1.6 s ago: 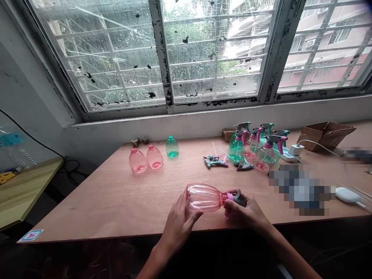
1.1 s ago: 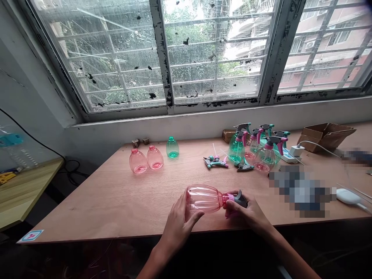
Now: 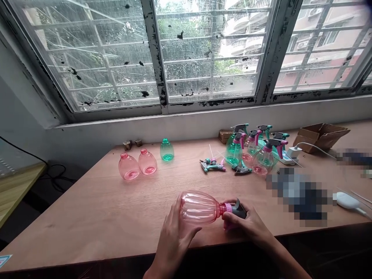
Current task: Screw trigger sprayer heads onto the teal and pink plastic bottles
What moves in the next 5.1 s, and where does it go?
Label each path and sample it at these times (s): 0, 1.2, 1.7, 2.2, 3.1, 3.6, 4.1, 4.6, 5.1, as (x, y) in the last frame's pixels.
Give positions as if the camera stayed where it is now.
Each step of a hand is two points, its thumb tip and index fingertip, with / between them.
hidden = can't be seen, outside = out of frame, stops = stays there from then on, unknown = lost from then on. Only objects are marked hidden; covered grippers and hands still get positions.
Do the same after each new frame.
pink plastic bottle with trigger sprayer: (205, 208) (207, 207) (206, 207) (207, 209) (212, 211) (212, 214) (209, 219) (210, 216) (211, 214)
left hand: (198, 226)/(182, 196) (193, 223)/(182, 201) (193, 221)/(180, 195) (194, 224)/(185, 196) (197, 229)/(186, 197) (197, 233)/(186, 199) (199, 238)/(180, 194) (199, 237)/(188, 200) (200, 234)/(193, 208)
right hand: (224, 213)/(223, 207) (225, 209)/(224, 204) (226, 212)/(225, 205) (225, 213)/(226, 208) (230, 211)/(229, 210) (230, 215)/(229, 213) (227, 220)/(227, 213) (228, 213)/(228, 210) (231, 208)/(226, 200)

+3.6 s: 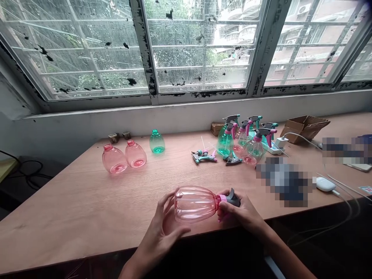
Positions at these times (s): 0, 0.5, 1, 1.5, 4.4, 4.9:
pink plastic bottle with trigger sprayer: (201, 204) (198, 209) (200, 206) (201, 204) (239, 154) (239, 154)
pink plastic bottle: (135, 154) (135, 154) (135, 154) (135, 154) (135, 158) (146, 161)
left hand: (186, 224)/(175, 190) (187, 228)/(169, 186) (188, 227)/(177, 191) (190, 225)/(182, 199) (145, 154)/(140, 142) (154, 161)/(145, 145)
right hand: (219, 203)/(219, 202) (217, 208)/(217, 202) (217, 201)/(218, 199) (221, 197)/(216, 190) (208, 161)/(206, 169) (196, 166)/(202, 151)

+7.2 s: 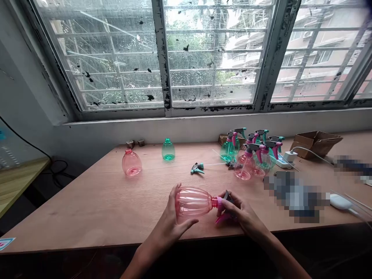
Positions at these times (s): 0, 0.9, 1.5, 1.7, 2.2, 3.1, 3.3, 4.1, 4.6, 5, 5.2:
right hand: (224, 200)/(220, 201) (216, 210)/(215, 203) (219, 210)/(218, 206) (219, 210)/(218, 204) (220, 209)/(219, 206) stops

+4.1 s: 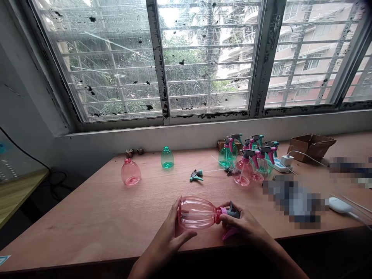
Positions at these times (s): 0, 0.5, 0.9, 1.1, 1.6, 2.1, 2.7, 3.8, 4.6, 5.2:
left hand: (194, 230)/(182, 195) (194, 230)/(182, 195) (193, 230)/(183, 196) (192, 229)/(181, 194) (194, 233)/(182, 194) (192, 231)/(180, 195) (192, 227)/(182, 195) (190, 223)/(184, 196) (189, 221)/(185, 198) (192, 223)/(189, 199)

